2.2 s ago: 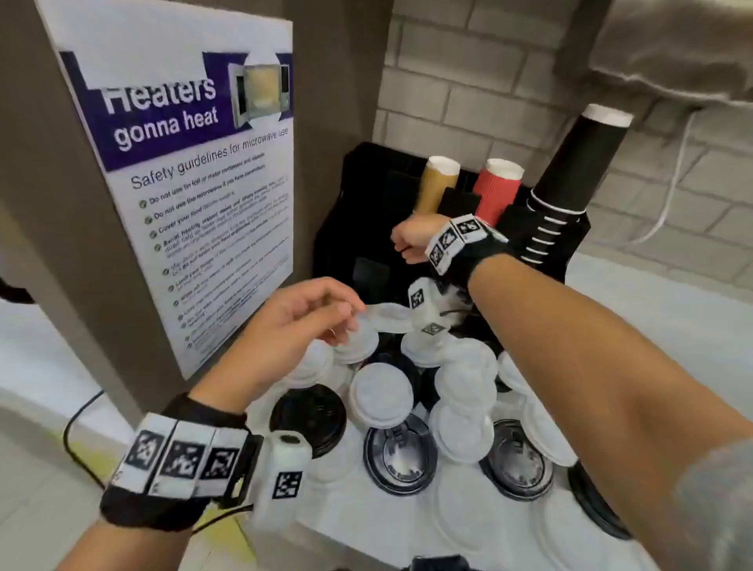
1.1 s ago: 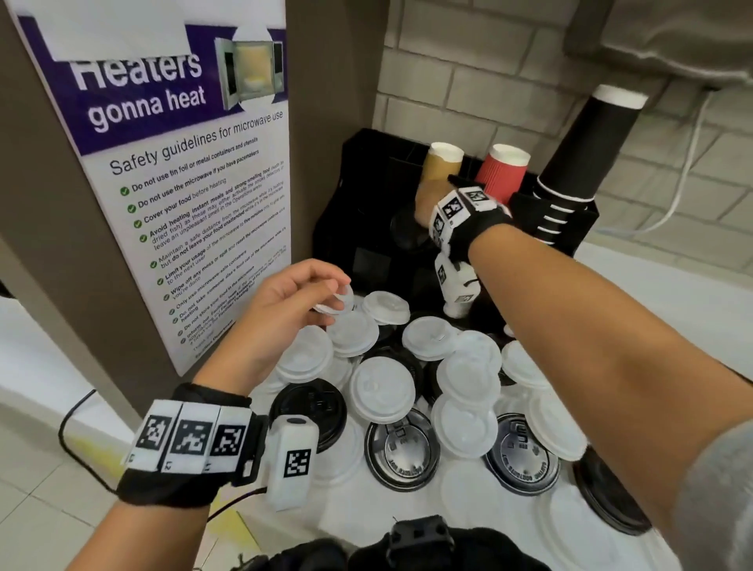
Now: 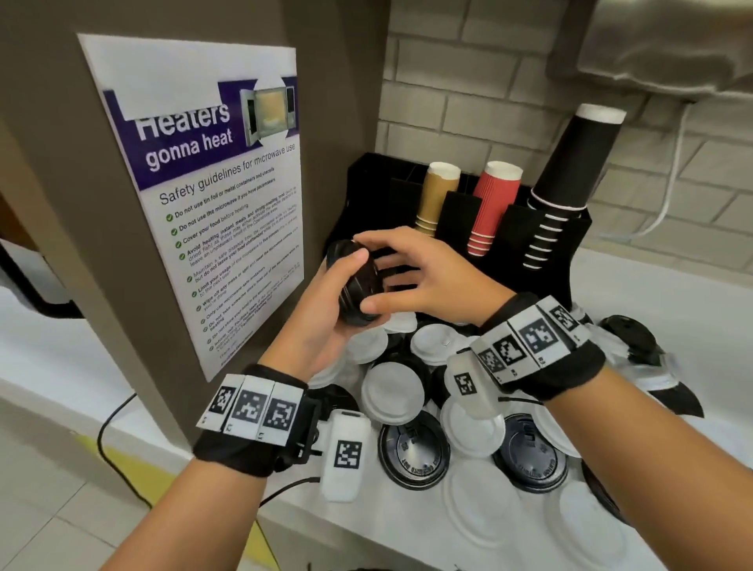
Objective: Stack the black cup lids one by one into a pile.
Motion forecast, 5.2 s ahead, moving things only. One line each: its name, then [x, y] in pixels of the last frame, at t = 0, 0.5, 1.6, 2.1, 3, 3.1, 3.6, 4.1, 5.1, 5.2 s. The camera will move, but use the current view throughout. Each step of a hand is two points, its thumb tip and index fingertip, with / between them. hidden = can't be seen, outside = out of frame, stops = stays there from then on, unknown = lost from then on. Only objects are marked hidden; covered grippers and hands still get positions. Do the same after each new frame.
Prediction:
stack of black cup lids: [355, 283] [298, 295] [301, 303] [371, 310] [347, 296] [347, 297] [348, 304] [374, 313] [315, 272] [315, 270]
black cup lid: [333, 403] [333, 403] [366, 332] [393, 308] hidden hidden hidden hidden hidden hidden
white cup lid: [392, 392] [377, 400] hidden hidden hidden hidden hidden hidden hidden hidden
black cup lid: [406, 366] [406, 366] [406, 366] [406, 366] [399, 378] [397, 378] [404, 329] [391, 310] hidden hidden
left hand: [367, 250]/[375, 245] [296, 256]/[318, 252] [313, 267]/[320, 274] [358, 259]/[394, 270] [356, 273]/[357, 238] [354, 272]/[353, 236] [349, 278]/[351, 241] [370, 273]/[397, 276] [318, 238]/[331, 252] [316, 237]/[332, 231]
right hand: [364, 302]/[357, 238] [387, 440]/[357, 368] [362, 342]/[343, 313] [387, 319]/[376, 262] [396, 395]/[398, 345] [398, 404]/[396, 348] [399, 341]/[387, 298] [389, 321]/[383, 269] [321, 336]/[317, 309] [309, 377]/[300, 321]

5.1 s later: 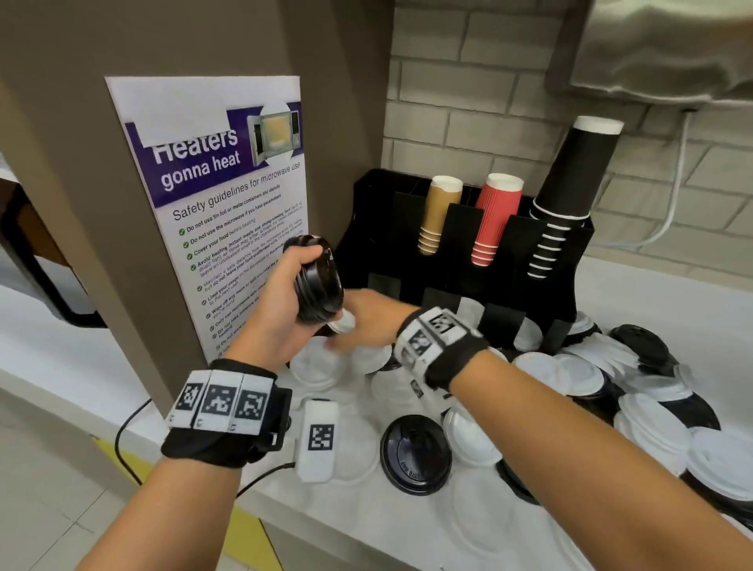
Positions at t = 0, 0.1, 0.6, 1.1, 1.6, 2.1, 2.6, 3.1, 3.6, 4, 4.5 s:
stack of black cup lids: [316, 281] [317, 280] [303, 272] [320, 268] [320, 274] [364, 309] [368, 314] [323, 281] [312, 279] stops
white cup lid: [319, 360] [314, 360] [387, 326] hidden hidden hidden hidden hidden hidden hidden hidden
black cup lid: hidden hidden [311, 349] [306, 353] [355, 286] [380, 303] hidden hidden hidden hidden hidden
white cup lid: [369, 356] [369, 356] [369, 356] [369, 356] [369, 356] [368, 354] [367, 352] [366, 351] [346, 346] [322, 371] [322, 371]
left hand: [319, 249]/[331, 262] [317, 248]/[333, 242] [307, 239]/[318, 233] [320, 236]/[335, 227] [323, 253]/[336, 236] [358, 271]/[378, 272] [376, 279]/[385, 277] [336, 257]/[337, 262] [330, 259]/[331, 257] [327, 259]/[324, 252] [322, 261]/[320, 250]
right hand: [324, 343]/[322, 317] [313, 383]/[306, 330] [392, 352]/[380, 311] [293, 367]/[292, 324] [339, 284]/[345, 277] [378, 300]/[361, 267] [379, 323]/[369, 275] [366, 368]/[360, 321] [348, 363]/[332, 317] [395, 362]/[361, 341] [391, 356]/[359, 333]

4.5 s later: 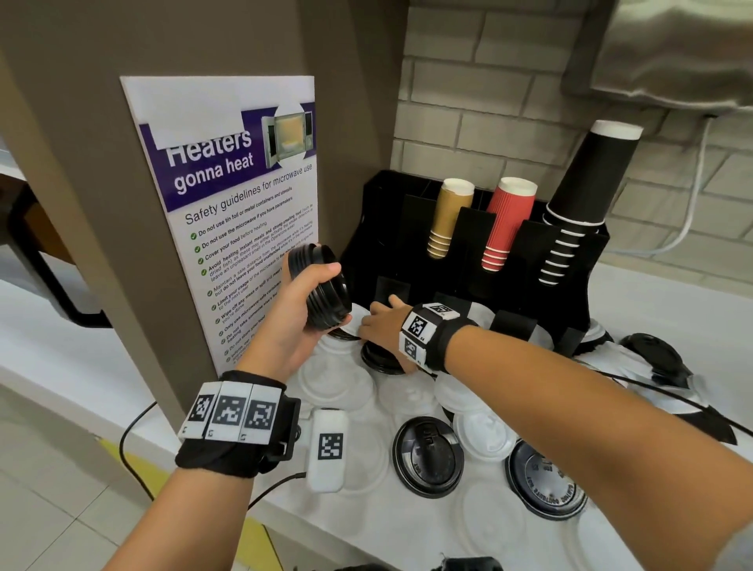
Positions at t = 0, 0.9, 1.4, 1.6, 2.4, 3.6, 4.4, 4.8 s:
stack of black cup lids: [321, 286] [370, 313] [368, 312] [350, 300] [330, 274] [329, 275] [360, 276] [401, 311]
black cup lid: [385, 356] [390, 309] hidden hidden hidden hidden hidden hidden
black cup lid: hidden hidden hidden hidden [349, 333] [340, 337] [394, 260] [446, 302]
left hand: [335, 267]/[331, 254] [378, 275]/[383, 275] [375, 268]/[378, 271] [362, 278]/[361, 262] [338, 255]/[346, 249] [340, 256]/[342, 249] [373, 255]/[366, 245] [420, 292]/[417, 275]
right hand: [399, 361]/[367, 337] [393, 327]/[383, 270] [382, 330]/[375, 271] [373, 283]/[360, 260] [338, 309]/[332, 282] [354, 347]/[328, 307] [371, 283]/[391, 244] [433, 309]/[441, 261]

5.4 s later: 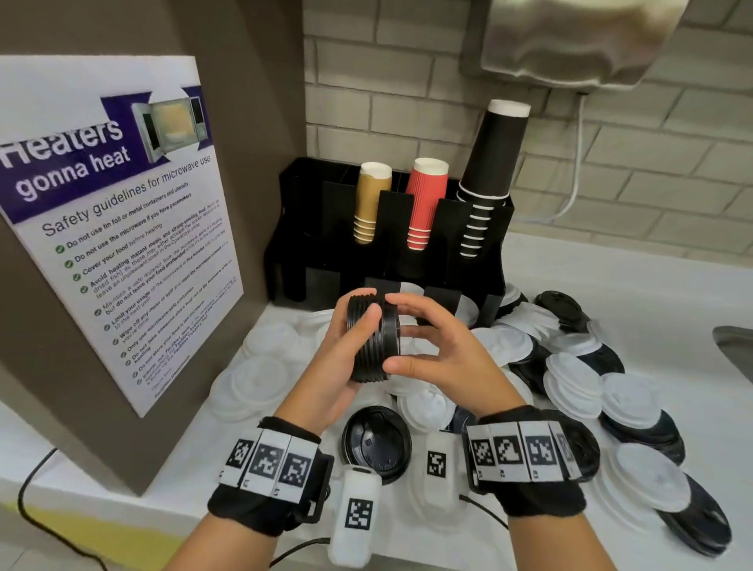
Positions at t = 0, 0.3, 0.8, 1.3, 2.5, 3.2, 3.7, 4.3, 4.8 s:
stack of black cup lids: [371, 338] [376, 338] [339, 318] [302, 317] [363, 326] [319, 307] [298, 310] [257, 291] [286, 299]
black cup lid: [376, 443] [376, 443] [376, 443] [370, 454] [383, 321] hidden hidden hidden hidden
white cup lid: hidden hidden hidden hidden hidden [389, 324] [381, 338] [323, 323] hidden
left hand: [379, 309]/[384, 292] [366, 295]/[383, 282] [356, 311]/[343, 278] [314, 304]/[302, 274] [362, 294]/[371, 282] [330, 292]/[320, 267] [310, 298]/[302, 267] [264, 276]/[263, 249] [299, 287]/[288, 258]
right hand: [383, 363]/[388, 296] [386, 359]/[390, 293] [369, 398]/[361, 321] [392, 476]/[331, 419] [387, 345]/[371, 280] [385, 335]/[388, 309] [387, 342]/[361, 331] [350, 338]/[305, 306] [404, 346]/[366, 324]

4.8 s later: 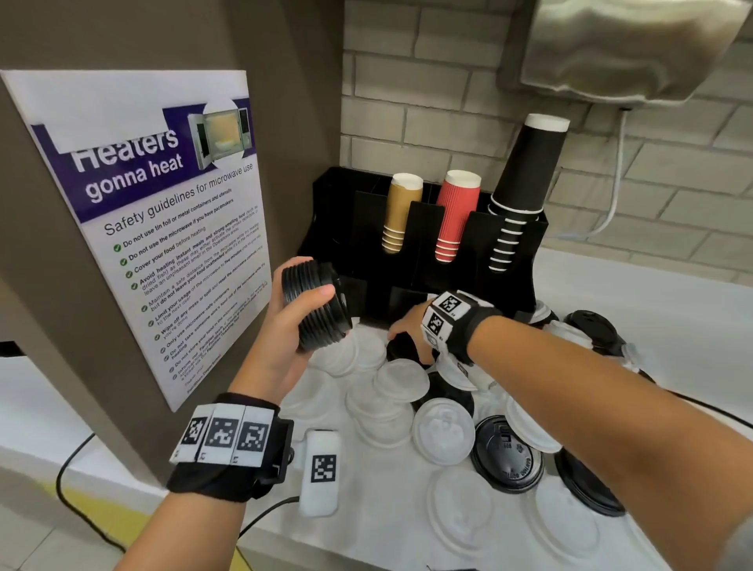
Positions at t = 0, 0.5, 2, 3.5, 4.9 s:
stack of black cup lids: [318, 305] [321, 310] [396, 333] [346, 318] [438, 350]
black cup lid: [447, 397] [447, 397] [447, 397] [443, 410] [469, 352]
left hand: [332, 293]/[321, 265] [336, 299]/[326, 269] [419, 341]/[400, 293] [365, 314]/[349, 280] [462, 364]/[445, 309]
right hand: [429, 358]/[391, 333] [420, 356]/[394, 327] [427, 375]/[412, 296] [468, 424]/[421, 381] [463, 377]/[465, 308]

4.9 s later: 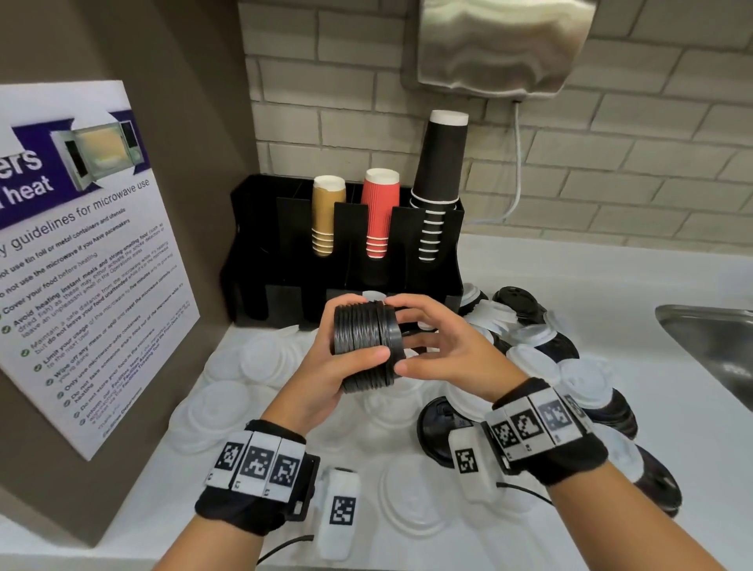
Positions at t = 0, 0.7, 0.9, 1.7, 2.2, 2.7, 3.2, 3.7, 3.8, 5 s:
stack of black cup lids: [366, 345] [340, 329] [339, 332] [359, 337] [367, 336] [370, 330] [328, 325] [333, 331] [331, 330] [408, 368]
black cup lid: [445, 431] [451, 436] [447, 438] [395, 331] [390, 331] hidden hidden hidden hidden hidden
white cup lid: hidden [402, 375] [402, 375] [402, 375] [402, 375] [402, 375] [385, 360] [392, 399] [392, 399] hidden
left hand: [389, 354]/[370, 304] [359, 329]/[342, 289] [357, 333]/[338, 294] [380, 340]/[363, 301] [384, 330]/[367, 291] [369, 315]/[345, 300] [315, 304]/[314, 288] [318, 307]/[320, 293] [316, 306]/[317, 289] [421, 384]/[414, 323]
right hand: [393, 367]/[386, 301] [459, 456]/[414, 397] [466, 450]/[417, 402] [399, 323]/[390, 305] [391, 335]/[381, 287] [381, 320]/[375, 287] [382, 388]/[365, 336] [403, 380]/[396, 331] [405, 373]/[393, 330] [428, 361]/[416, 327]

